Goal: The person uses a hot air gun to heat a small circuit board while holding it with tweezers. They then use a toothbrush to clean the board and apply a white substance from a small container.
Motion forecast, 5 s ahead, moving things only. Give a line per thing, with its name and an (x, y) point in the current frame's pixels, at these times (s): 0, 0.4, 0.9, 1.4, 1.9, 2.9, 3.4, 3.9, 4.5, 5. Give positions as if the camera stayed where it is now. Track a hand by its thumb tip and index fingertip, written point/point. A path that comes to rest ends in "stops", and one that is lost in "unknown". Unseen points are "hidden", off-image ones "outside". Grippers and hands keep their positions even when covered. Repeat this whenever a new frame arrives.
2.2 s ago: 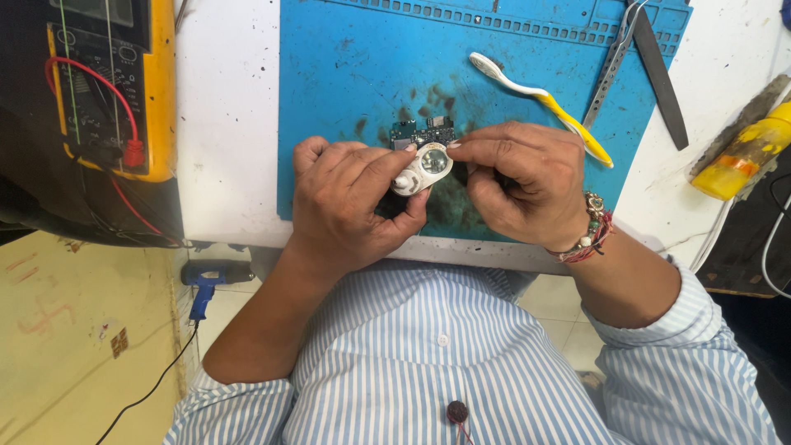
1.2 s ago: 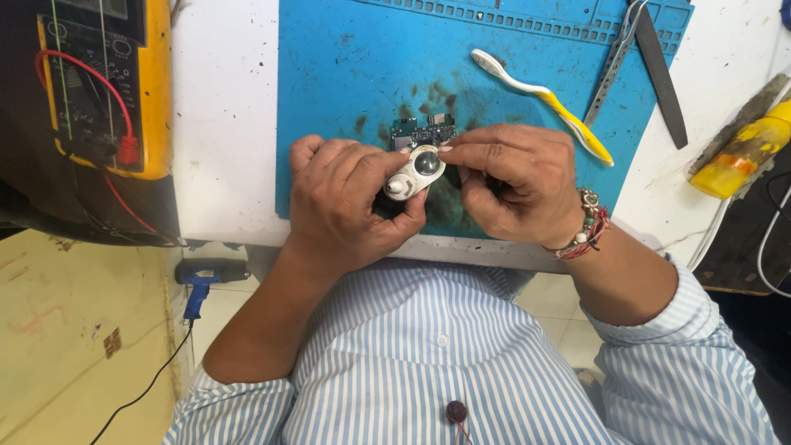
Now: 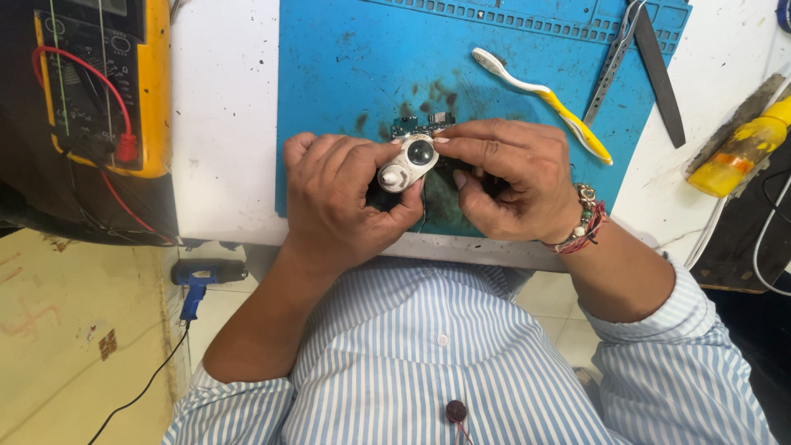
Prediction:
white magnifying loupe: (408, 164) (410, 162) (414, 165) (418, 163) (419, 162) (323, 79) stops
small green circuit board: (423, 129) (422, 127) (420, 129) (418, 129) (420, 126) (416, 150) (415, 143) stops
perforated metal tweezers: (612, 64) (612, 64) (612, 64) (612, 64) (612, 64) (639, 58) (493, 146) (477, 187) (474, 186) (465, 186)
left hand: (420, 179)/(393, 149) (420, 178)/(395, 151) (424, 181)/(399, 150) (428, 185)/(404, 147) (425, 180)/(400, 144) (412, 190)/(400, 124) (412, 178)/(394, 115) (414, 180)/(391, 118) (415, 177)/(399, 125) (416, 179)/(400, 126)
right hand: (468, 177)/(442, 143) (468, 173)/(443, 143) (473, 163)/(448, 142) (479, 158)/(451, 140) (482, 153)/(459, 140) (658, 41)/(670, 10) (465, 140)/(472, 117) (456, 172)/(448, 155) (455, 173)/(442, 153) (449, 172)/(436, 152)

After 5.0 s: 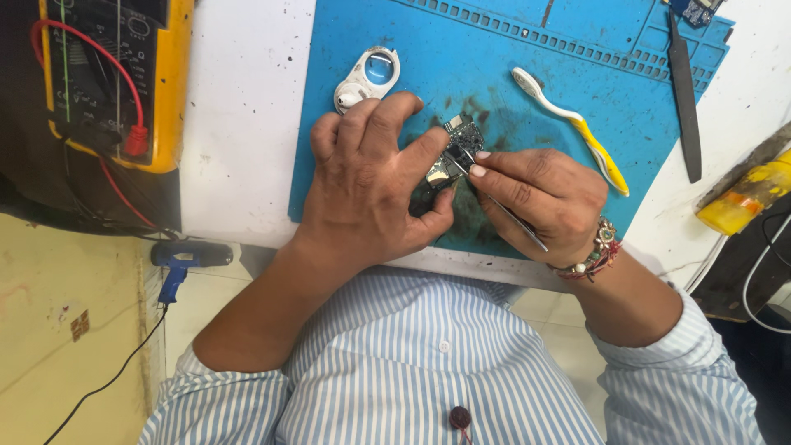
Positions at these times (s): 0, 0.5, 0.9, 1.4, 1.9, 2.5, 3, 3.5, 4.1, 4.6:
perforated metal tweezers: (501, 206) (498, 210) (499, 214) (500, 214) (502, 215) (501, 211) (495, 206) (507, 207) (545, 236) (583, 170)
left hand: (447, 192)/(440, 137) (446, 194)/(440, 137) (447, 193)/(441, 136) (446, 193)/(440, 136) (448, 194)/(439, 137) (448, 193)/(439, 136) (447, 193)/(439, 135) (448, 193)/(439, 135) (453, 193)/(433, 179) (442, 186)/(458, 141)
right hand: (482, 189)/(476, 169) (481, 192)/(475, 172) (481, 195)/(476, 175) (479, 195)/(477, 175) (479, 195)/(477, 178) (480, 195)/(477, 175) (479, 188)/(472, 166) (487, 185)/(482, 164) (500, 204)/(505, 189) (532, 137)/(543, 117)

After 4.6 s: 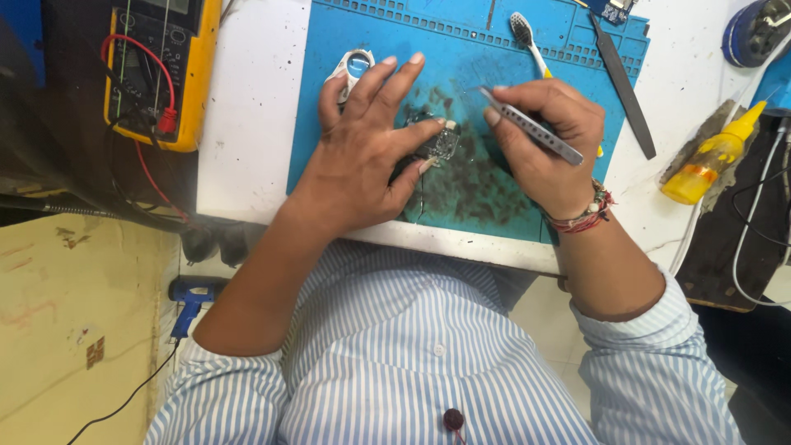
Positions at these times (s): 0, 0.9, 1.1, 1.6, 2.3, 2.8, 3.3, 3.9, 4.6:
small green circuit board: (438, 143) (424, 133) stops
perforated metal tweezers: (531, 127) (489, 168) (482, 167) (478, 169) (478, 166) (480, 168) (486, 172) (479, 172) (486, 173)
left hand: (424, 166)/(434, 125) (428, 167)/(406, 115) stops
right hand: (492, 115)/(497, 96) (462, 164)/(447, 141) (459, 162)/(445, 139) (456, 162)/(440, 141) (456, 158)/(438, 136) (453, 160)/(441, 140) (460, 164)/(447, 144) (457, 162)/(440, 141) (460, 164)/(447, 145)

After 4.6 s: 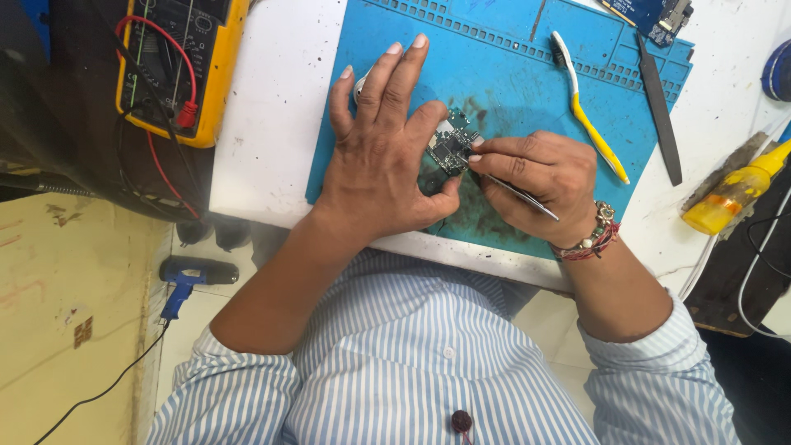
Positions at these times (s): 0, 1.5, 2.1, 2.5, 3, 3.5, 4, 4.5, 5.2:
perforated metal tweezers: (513, 190) (508, 188) (512, 184) (512, 183) (515, 183) (520, 187) (529, 183) (555, 169) (529, 184)
left hand: (453, 179)/(434, 119) (454, 179)/(434, 121) (455, 178)/(435, 121) (455, 178)/(436, 120) (453, 178)/(436, 119) (455, 178)/(434, 121) (451, 183)/(451, 129) (457, 157)/(430, 145) (470, 187)/(445, 117)
right hand: (485, 179)/(476, 159) (482, 176)/(470, 153) (482, 171)/(474, 151) (484, 173)/(474, 149) (482, 172)/(473, 150) (487, 177)/(478, 158) (490, 172)/(488, 156) (518, 151)/(524, 133) (499, 169)/(490, 154)

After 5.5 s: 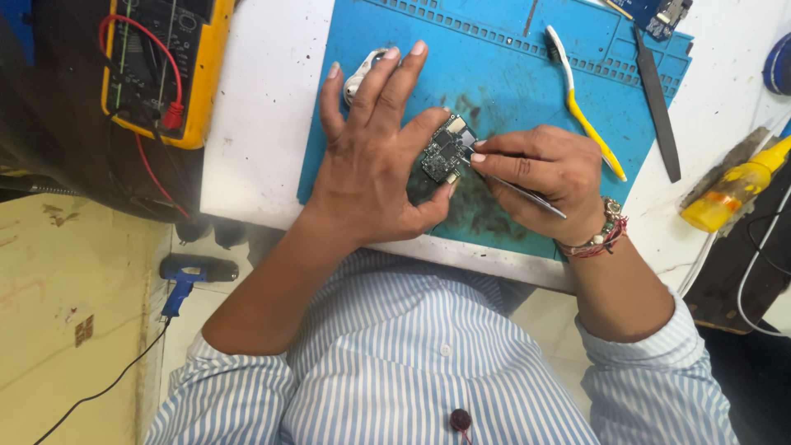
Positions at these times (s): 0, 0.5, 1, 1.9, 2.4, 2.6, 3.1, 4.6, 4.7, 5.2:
perforated metal tweezers: (517, 190) (512, 188) (505, 191) (504, 195) (506, 196) (506, 195) (502, 198) (524, 187) (526, 187) (507, 203)
left hand: (447, 183)/(441, 117) (448, 178)/(435, 129) (448, 178)/(433, 131) (448, 177)/(432, 130) (446, 176)/(432, 130) (446, 175)/(431, 131) (445, 175)/(433, 130) (444, 173)/(432, 133) (446, 174)/(434, 140) (450, 177)/(444, 167)
right hand: (488, 173)/(476, 157) (486, 176)/(471, 157) (483, 179)/(468, 155) (480, 179)/(468, 159) (480, 183)/(469, 163) (480, 182)/(469, 165) (479, 181)/(469, 164) (489, 172)/(487, 156) (489, 170)/(490, 155) (467, 190)/(472, 172)

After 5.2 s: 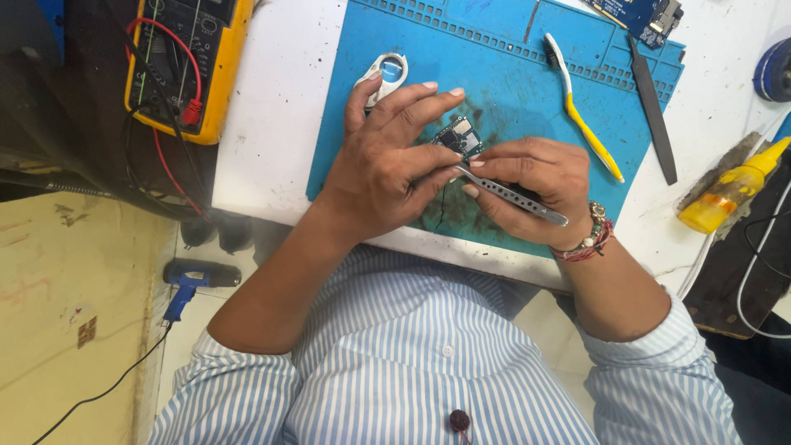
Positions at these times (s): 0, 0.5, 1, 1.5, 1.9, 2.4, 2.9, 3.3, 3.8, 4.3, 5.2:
small green circuit board: (456, 142) (454, 144) (461, 150) (452, 148) (465, 143) (476, 132) (460, 138) (458, 140) (458, 150) (450, 167) (459, 157)
perforated metal tweezers: (512, 197) (530, 179) (516, 192) (576, 133) (627, 76) (630, 58) (593, 54) stops
yellow and white toothbrush: (570, 105) (570, 105) (570, 105) (570, 105) (570, 105) (570, 105) (580, 118) (591, 140) (550, 149) (554, 136) (564, 123)
left hand: (457, 173)/(451, 164) (457, 164)/(427, 162) (448, 157)/(463, 130) (464, 177)/(440, 116) (460, 168)/(455, 131) (465, 138)/(454, 129) (449, 178)/(439, 143) (463, 175)/(446, 102) (461, 183)/(456, 114) (457, 185)/(466, 119) (459, 187)/(462, 124)
right hand: (472, 187)/(478, 168) (493, 161)/(504, 140) (478, 176)/(486, 159) (542, 111)/(556, 79) (566, 100)/(657, 43) (579, 97)/(662, 27) (555, 110)/(570, 101) (545, 126)/(553, 112) (512, 156)/(507, 143) (485, 162)/(472, 142) (506, 162)/(481, 152)

